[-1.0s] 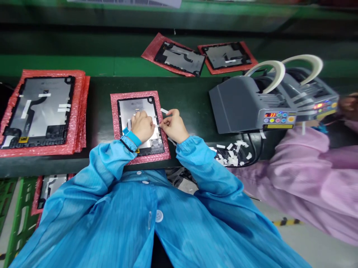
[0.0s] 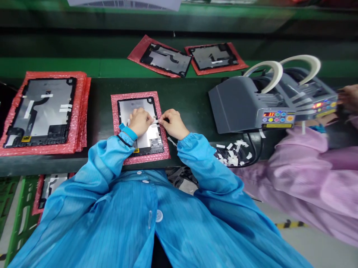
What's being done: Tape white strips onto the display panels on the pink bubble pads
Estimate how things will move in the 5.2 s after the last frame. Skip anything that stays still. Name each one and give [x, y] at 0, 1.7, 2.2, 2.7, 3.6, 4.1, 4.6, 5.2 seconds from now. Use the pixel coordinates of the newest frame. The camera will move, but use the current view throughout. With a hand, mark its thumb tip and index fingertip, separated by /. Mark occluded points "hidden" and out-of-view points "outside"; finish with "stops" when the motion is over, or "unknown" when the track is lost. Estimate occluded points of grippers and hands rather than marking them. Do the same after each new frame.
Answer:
display panel on pink bubble pad: [139, 127] [104, 114] [49, 111] stops
display panel on pink bubble pad: [164, 59] [164, 59] [118, 50] [125, 52] [127, 18] [154, 83] [143, 119] hidden
display panel on pink bubble pad: [214, 57] [214, 57] [214, 57] [214, 57] [171, 52] [164, 39] [177, 60] [149, 117]
white tape strip: hidden [129, 104] [68, 108] stops
white tape strip: [157, 121] [129, 97] [69, 103] stops
left hand: [152, 120]/[149, 123] [75, 117]/[71, 113] [5, 108]/outside [40, 103]/[31, 60] [99, 36]/[95, 46] [133, 83]/[134, 90] [123, 123]/[124, 115] [131, 119]/[125, 119]
right hand: [158, 120]/[159, 122] [118, 90]/[122, 85] [123, 60]/[124, 63] [129, 43]/[137, 42] [189, 43]/[192, 50] [181, 40]/[178, 43] [179, 81]/[181, 80] [172, 152]/[175, 150]

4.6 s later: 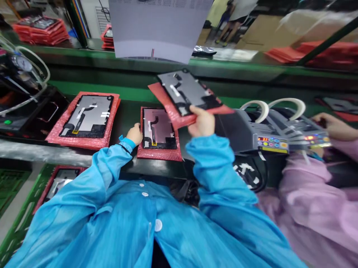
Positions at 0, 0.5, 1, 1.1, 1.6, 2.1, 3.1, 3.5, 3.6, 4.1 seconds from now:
display panel on pink bubble pad: [187, 93] [162, 130] stops
white tape strip: hidden [263, 155] [263, 154] [261, 152] [165, 118] [160, 120] stops
white tape strip: hidden hidden hidden hidden hidden [264, 157] [264, 157] [282, 159] [287, 159] [294, 157]
left hand: [140, 133]/[141, 127] [147, 131]/[142, 130] [157, 126]/[159, 125] [157, 127]/[160, 126] [156, 128]/[161, 125] [157, 128]/[161, 126] [170, 129]/[174, 125] [181, 145]/[177, 144] [180, 145]/[178, 144] [190, 137]/[189, 137]
right hand: [188, 106]/[190, 106] [180, 159]/[183, 159] [263, 155]/[261, 159] [267, 158]/[265, 162] [169, 120]/[168, 123] [163, 118]/[162, 121] [274, 158]/[260, 166] [287, 158]/[278, 165] [286, 156]/[282, 165] [267, 153]/[289, 163]

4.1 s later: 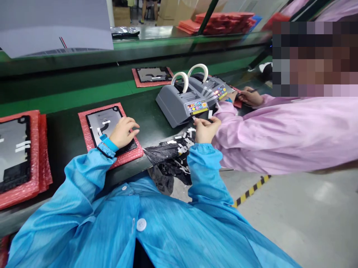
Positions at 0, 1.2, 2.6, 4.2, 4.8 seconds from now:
display panel on pink bubble pad: [110, 134] [110, 134] [110, 134] [96, 132] outside
white tape strip: [106, 122] hidden hidden [89, 118] [2, 142]
white tape strip: [210, 114] [132, 116] [126, 125] [110, 119] [32, 143]
white tape strip: [194, 118] [127, 128] [124, 128] [111, 123] [32, 147]
left hand: [139, 130]/[139, 129] [123, 128]/[122, 132] [121, 123]/[121, 127] [69, 140]/[69, 139] outside
right hand: [196, 118]/[209, 120] [127, 127]/[134, 118] [125, 123]/[129, 124] [102, 122]/[106, 117] [75, 104]/[76, 105]

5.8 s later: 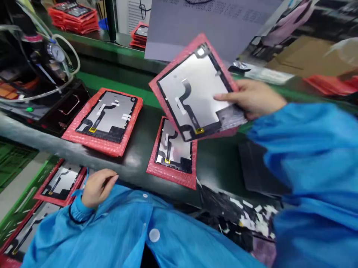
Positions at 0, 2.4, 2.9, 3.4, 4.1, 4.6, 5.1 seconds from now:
display panel on pink bubble pad: [197, 93] [170, 158] [170, 158] [170, 158] hidden hidden hidden
display panel with black flex cable: [294, 130] [294, 130] [240, 114] [188, 95] [215, 135] [186, 143] [210, 139]
pink bubble pad: [292, 134] [292, 134] [244, 121] [185, 102] [173, 138] [173, 145] [173, 143]
right hand: [209, 99]/[216, 98] [209, 96]/[209, 96] [236, 111]/[234, 112] [194, 91]/[193, 95] [236, 146]/[232, 143] [207, 154]/[201, 147] [227, 153]/[221, 148]

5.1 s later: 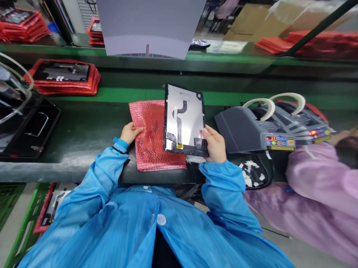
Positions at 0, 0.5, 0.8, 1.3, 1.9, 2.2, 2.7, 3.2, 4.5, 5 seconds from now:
display panel with black flex cable: [185, 121] [161, 136] stops
pink bubble pad: [156, 134] [159, 139] stops
white tape strip: hidden [271, 156] [271, 156] [270, 152] [160, 124] [159, 124] [159, 124] hidden [165, 125] hidden
white tape strip: hidden hidden hidden hidden hidden hidden [269, 155] [269, 155] [248, 132] [196, 119]
white tape strip: hidden hidden hidden hidden hidden hidden hidden hidden [220, 143] [183, 133]
left hand: [145, 127]/[142, 125] [139, 128]/[142, 126] [138, 129]/[139, 131] [143, 123]/[142, 123] [154, 138]/[158, 132] [154, 138]/[158, 131] [154, 137]/[157, 127] [171, 145]/[175, 133] [206, 141]/[201, 137] [181, 132]/[175, 135]
right hand: [200, 129]/[195, 125] [172, 137]/[170, 136] [192, 144]/[192, 148] [275, 154]/[272, 161] [163, 125]/[162, 128] [161, 126]/[159, 129] [161, 124]/[166, 124] unknown

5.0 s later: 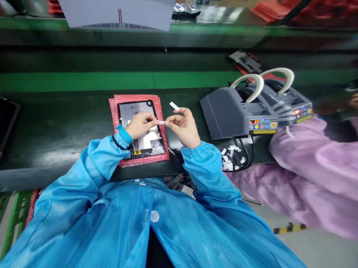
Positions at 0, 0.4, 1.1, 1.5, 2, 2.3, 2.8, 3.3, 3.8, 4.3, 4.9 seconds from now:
display panel with black flex cable: [141, 130] [141, 130] [141, 130] [141, 130] [141, 130] [141, 130] [141, 130] [139, 131] [71, 133] [70, 130] [70, 130]
pink bubble pad: [141, 131] [141, 131] [141, 131] [141, 131] [141, 131] [141, 131] [141, 131] [139, 132] [71, 136] [70, 132] [70, 132]
white tape strip: hidden hidden hidden hidden hidden hidden hidden [135, 117] [71, 119] stops
white tape strip: [174, 106] [167, 111] [166, 111] [157, 120] [157, 123] [157, 123] [156, 123] [154, 123] hidden hidden hidden
white tape strip: [162, 123] [157, 126] [157, 128] [157, 128] [157, 128] [157, 128] [157, 128] [154, 127] hidden hidden hidden
white tape strip: hidden hidden hidden hidden hidden hidden [249, 139] [249, 139] [249, 139] [254, 139] [167, 117]
left hand: [160, 122]/[155, 126] [154, 125]/[151, 129] [151, 124]/[149, 124] [154, 118]/[151, 121] [152, 121]/[150, 125] [152, 122]/[149, 126] [149, 122]/[147, 121] [115, 126]/[117, 129] [51, 129]/[51, 130] [109, 115]/[108, 113] [131, 125]/[136, 121]
right hand: [163, 121]/[176, 114] [159, 125]/[169, 117] [159, 125]/[169, 117] [159, 125]/[163, 124] [158, 122]/[159, 124] [157, 123]/[160, 126] [160, 128]/[154, 125] [157, 120]/[159, 120] [93, 125]/[92, 117] [260, 138]/[250, 146] [171, 118]/[173, 124]

